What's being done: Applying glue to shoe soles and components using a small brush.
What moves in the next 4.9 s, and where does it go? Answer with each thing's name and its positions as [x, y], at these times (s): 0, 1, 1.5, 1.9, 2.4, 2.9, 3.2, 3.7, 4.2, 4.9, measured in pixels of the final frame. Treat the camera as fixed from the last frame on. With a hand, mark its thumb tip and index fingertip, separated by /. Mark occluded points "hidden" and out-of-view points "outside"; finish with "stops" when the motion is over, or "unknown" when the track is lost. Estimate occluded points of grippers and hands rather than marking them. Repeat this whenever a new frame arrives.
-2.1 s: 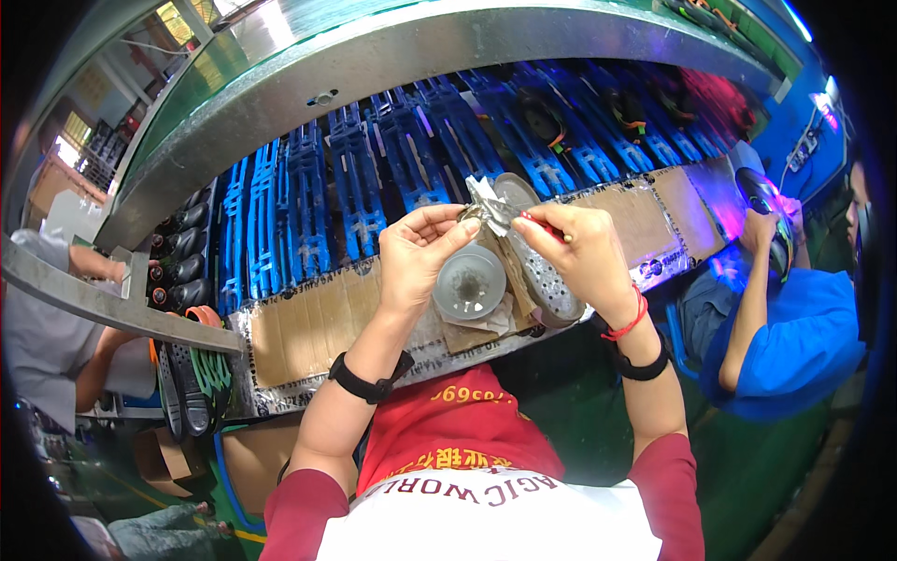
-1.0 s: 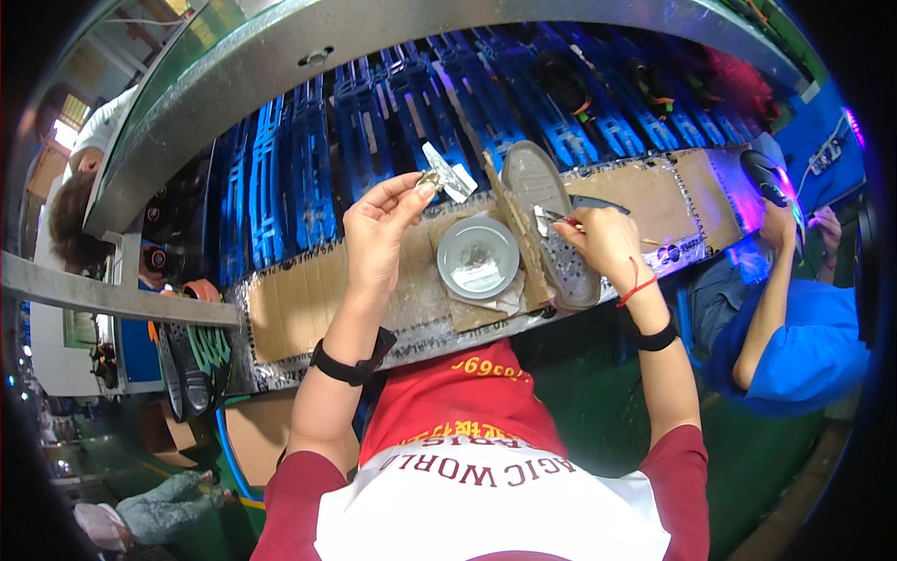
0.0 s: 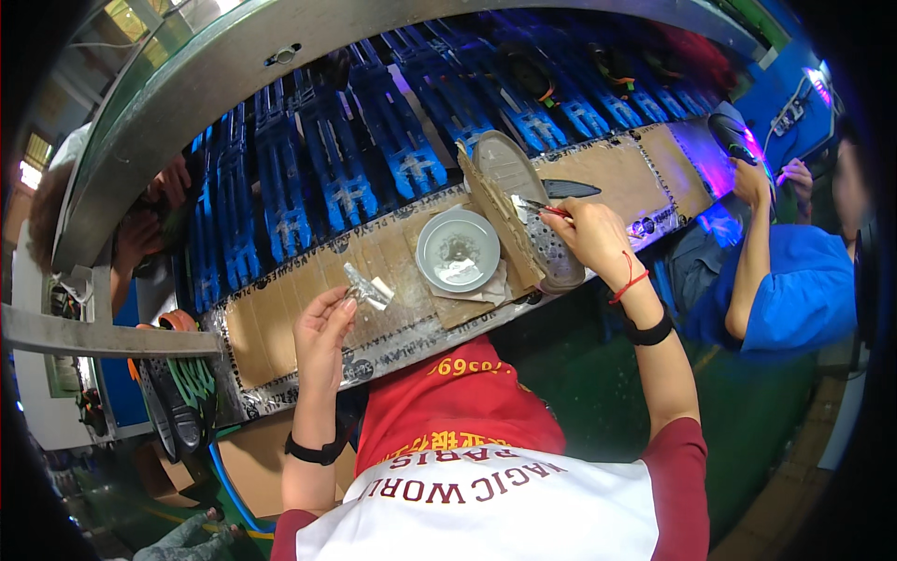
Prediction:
metal clip with white pad: [366, 288] [379, 287] [377, 291] [402, 270] [402, 323] [351, 342] [345, 345] [357, 349] [352, 343] [375, 347]
red-handled snips: [547, 209] [551, 193] [518, 176] [532, 186] [532, 186] hidden hidden hidden hidden hidden
thin wooden brush: hidden hidden hidden [592, 183] [460, 358] [394, 322] [381, 306] [395, 270] [365, 283] [400, 292]
left hand: [347, 303]/[348, 288] [361, 300]/[361, 286] [358, 304]/[357, 288] [383, 284]/[379, 265] [404, 323]/[403, 294] [360, 347]/[359, 319] [347, 348]/[345, 323] [364, 350]/[363, 322] [362, 353]/[350, 306] [197, 452]/[213, 447]
right hand: [548, 217]/[563, 218] [550, 202]/[566, 201] [524, 187]/[542, 182] [569, 164]/[573, 160] [446, 334]/[417, 315] [378, 333]/[396, 325] [391, 298]/[404, 313] [380, 325]/[359, 316] [376, 357]/[353, 342] [392, 345]/[386, 339]

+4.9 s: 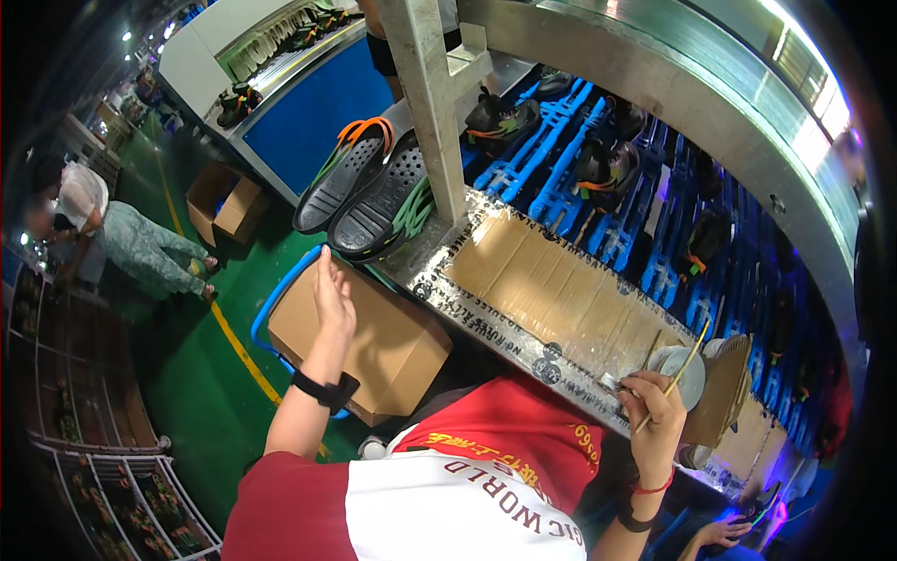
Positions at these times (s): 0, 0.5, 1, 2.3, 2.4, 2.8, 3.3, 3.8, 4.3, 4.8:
metal clip with white pad: [615, 384] [626, 407] [661, 399] [675, 378] [674, 378] [671, 376] [670, 376] [672, 378] [682, 391] [648, 408]
thin wooden brush: [676, 379] [683, 408] [700, 422] [712, 383] [710, 383] [707, 380] [705, 378] [706, 382] [733, 420] [706, 429]
black sole with orange and green trim: [385, 199] [394, 203] [371, 240] [608, 331] [612, 334] [618, 322] [631, 297] [635, 286] [600, 287] [553, 373]
nested black soles with orange trim: hidden [421, 209] [418, 242] [611, 306] [642, 282] stops
left hand: [326, 247]/[330, 257] [354, 229]/[375, 233] [350, 299]/[354, 283] [550, 364]/[553, 315] [559, 353]/[564, 319] [559, 354]/[573, 315] [578, 322]/[621, 317] [609, 377]/[625, 305] [609, 395]/[636, 363] [643, 336]/[648, 313]
right hand: [626, 395]/[632, 390] [633, 419]/[639, 413] [658, 416]/[666, 416] [677, 387]/[681, 387] [676, 389]/[681, 387] [672, 394]/[678, 386] [671, 388]/[677, 386] [673, 395]/[679, 387] [684, 417]/[691, 403] [656, 432]/[666, 418]

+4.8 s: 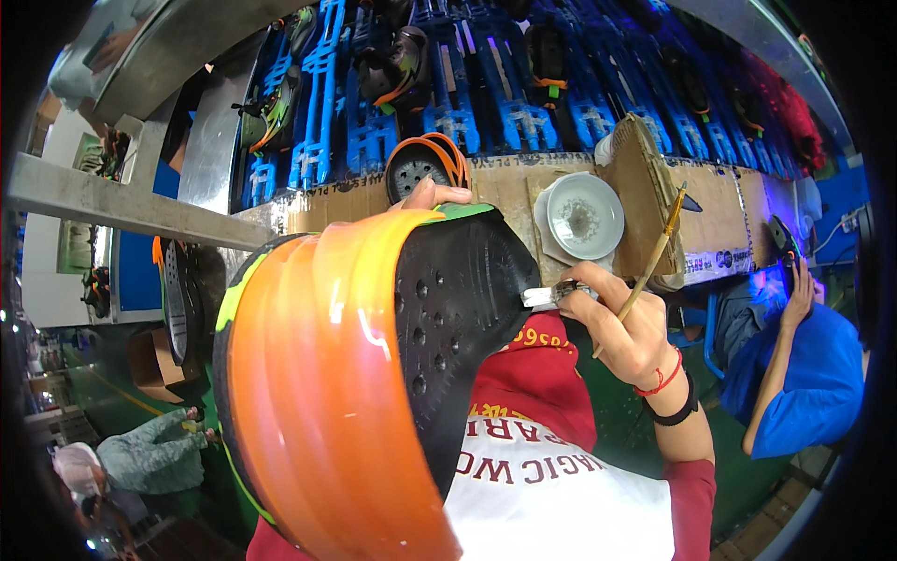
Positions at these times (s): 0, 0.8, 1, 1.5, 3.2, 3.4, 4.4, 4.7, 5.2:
metal clip with white pad: [549, 295] [540, 257] [535, 259] [512, 288] [544, 280] [540, 279] [519, 277] [512, 304] [585, 276]
thin wooden brush: [646, 272] [626, 236] [615, 220] [595, 241] [645, 239] [627, 247] [597, 231] [594, 247] [624, 245]
black sole with orange and green trim: [399, 344] [401, 355] [421, 358] [419, 365] [375, 233] [414, 257] [412, 366] [420, 376] [332, 220]
left hand: [479, 225]/[475, 190] [452, 230]/[453, 204] [394, 223]/[438, 209] [457, 260]/[428, 216] [472, 355]/[461, 279] [478, 359]/[476, 291] [446, 288]/[408, 241] [454, 276]/[410, 225] [437, 318]/[393, 234]
right hand: [583, 312]/[579, 295] [584, 279]/[572, 259] [577, 280]/[562, 258] [546, 287]/[544, 273] [583, 292]/[574, 276] [573, 309]/[565, 292] [558, 288]/[546, 269] [542, 297]/[543, 283] [605, 244]/[586, 253]

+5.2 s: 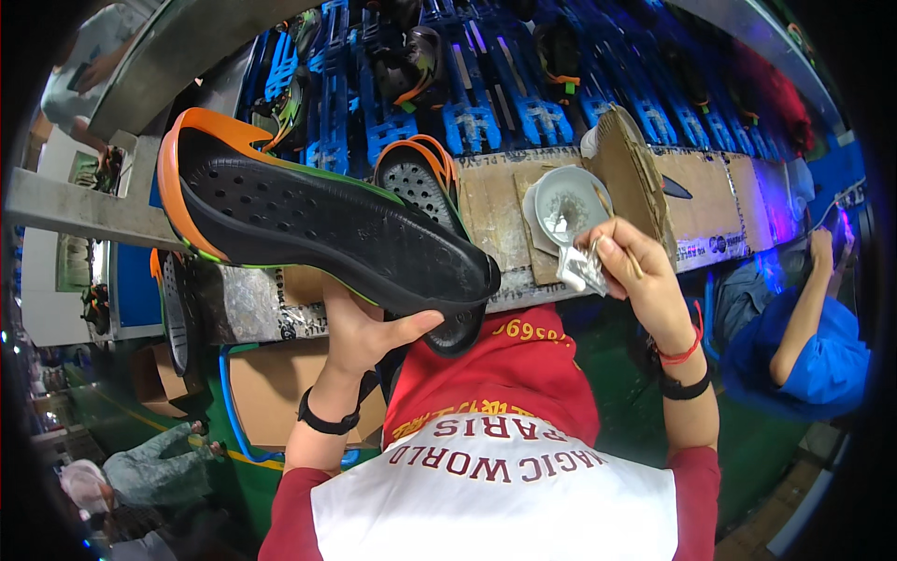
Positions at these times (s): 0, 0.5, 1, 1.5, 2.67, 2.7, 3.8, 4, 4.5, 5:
metal clip with white pad: [582, 268] [569, 308] [665, 220] [660, 234] [668, 236] stops
thin wooden brush: [618, 236] [604, 246] [760, 221] [704, 222] [698, 232] [697, 231] [690, 232] [693, 228] [711, 242] [710, 242]
black sole with orange and green trim: [329, 224] [354, 225] [351, 230] [355, 233] [361, 244] [360, 245] [365, 241] stops
left hand: [438, 317]/[390, 236] [447, 332]/[399, 231] [427, 332]/[386, 244] [418, 331]/[379, 246] [420, 336]/[382, 250] [421, 336]/[382, 250] [427, 338]/[389, 249] [425, 340]/[388, 250] [426, 336]/[396, 250] [422, 333]/[392, 246]
right hand: [600, 236]/[582, 245] [586, 282]/[578, 288] [700, 230]/[701, 221] [672, 223]/[674, 222] [700, 205]/[690, 230] [699, 205]/[690, 227] [673, 236]/[678, 234] [682, 227]/[684, 230] [732, 208]/[710, 240] [713, 211]/[695, 217]

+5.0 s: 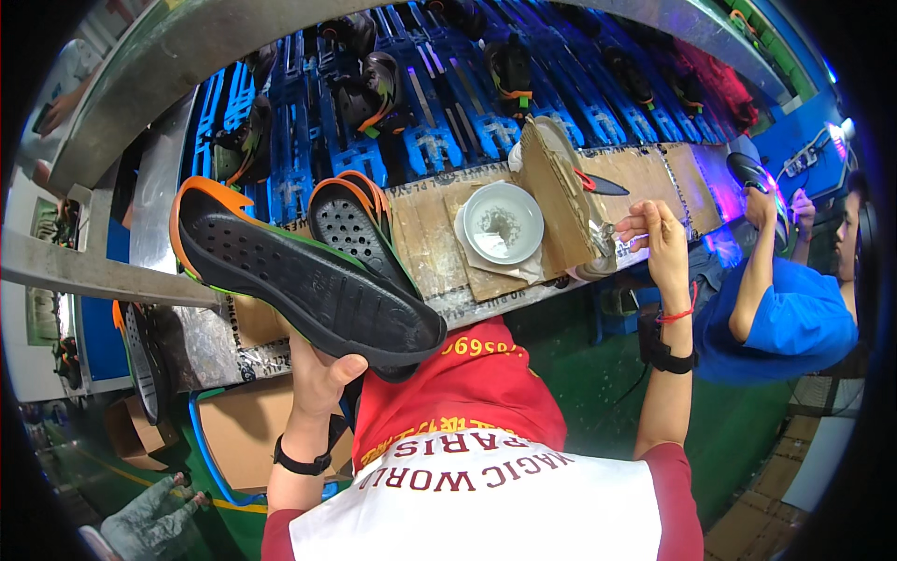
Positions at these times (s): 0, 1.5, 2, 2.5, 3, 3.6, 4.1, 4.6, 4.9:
thin wooden brush: [648, 234] [659, 210] [644, 219] [638, 235] [633, 236] [634, 241] [621, 243] stops
right hand: [647, 203]/[629, 213] [655, 202]/[647, 209] [635, 209]/[630, 206] [641, 210]/[634, 209] [632, 207]/[622, 224] [630, 209]/[629, 233] [613, 220]/[611, 223] [607, 237]/[611, 232] [607, 238]/[610, 231]

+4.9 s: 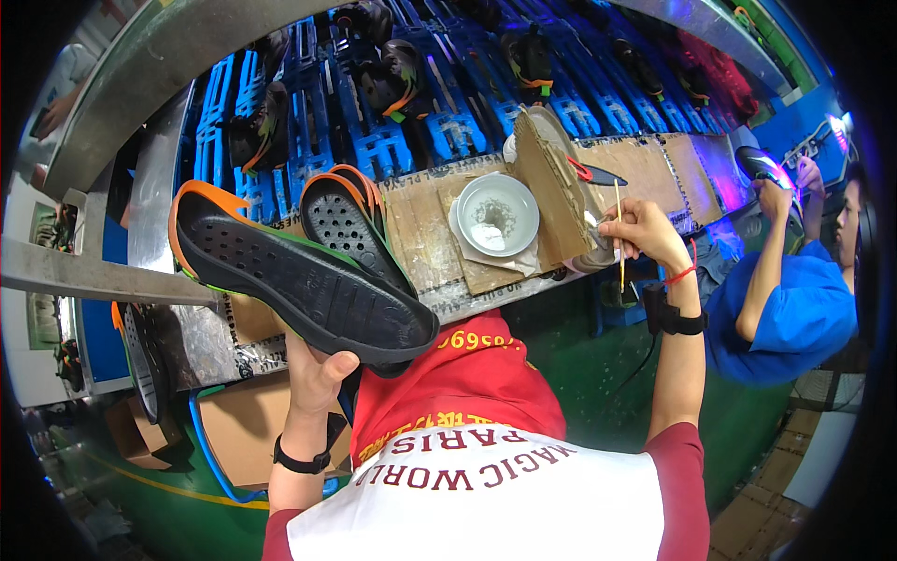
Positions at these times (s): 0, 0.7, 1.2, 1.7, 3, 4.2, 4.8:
metal clip with white pad: [597, 230] [506, 225] [496, 222] [498, 208] [493, 202] [525, 256] [516, 258]
black sole with orange and green trim: [300, 278] [297, 287] [294, 284] [301, 279] [321, 256] [383, 255] hidden
left hand: [350, 357]/[322, 281] [360, 370]/[330, 288] [374, 372]/[335, 288] [383, 372]/[342, 284] [392, 359]/[338, 257] [406, 389]/[380, 257] unknown
right hand: [604, 228]/[607, 221] [515, 241]/[536, 230] [508, 231]/[525, 221] [507, 234]/[518, 208] [499, 223]/[513, 199] [527, 292]/[555, 235] [519, 292]/[549, 234]

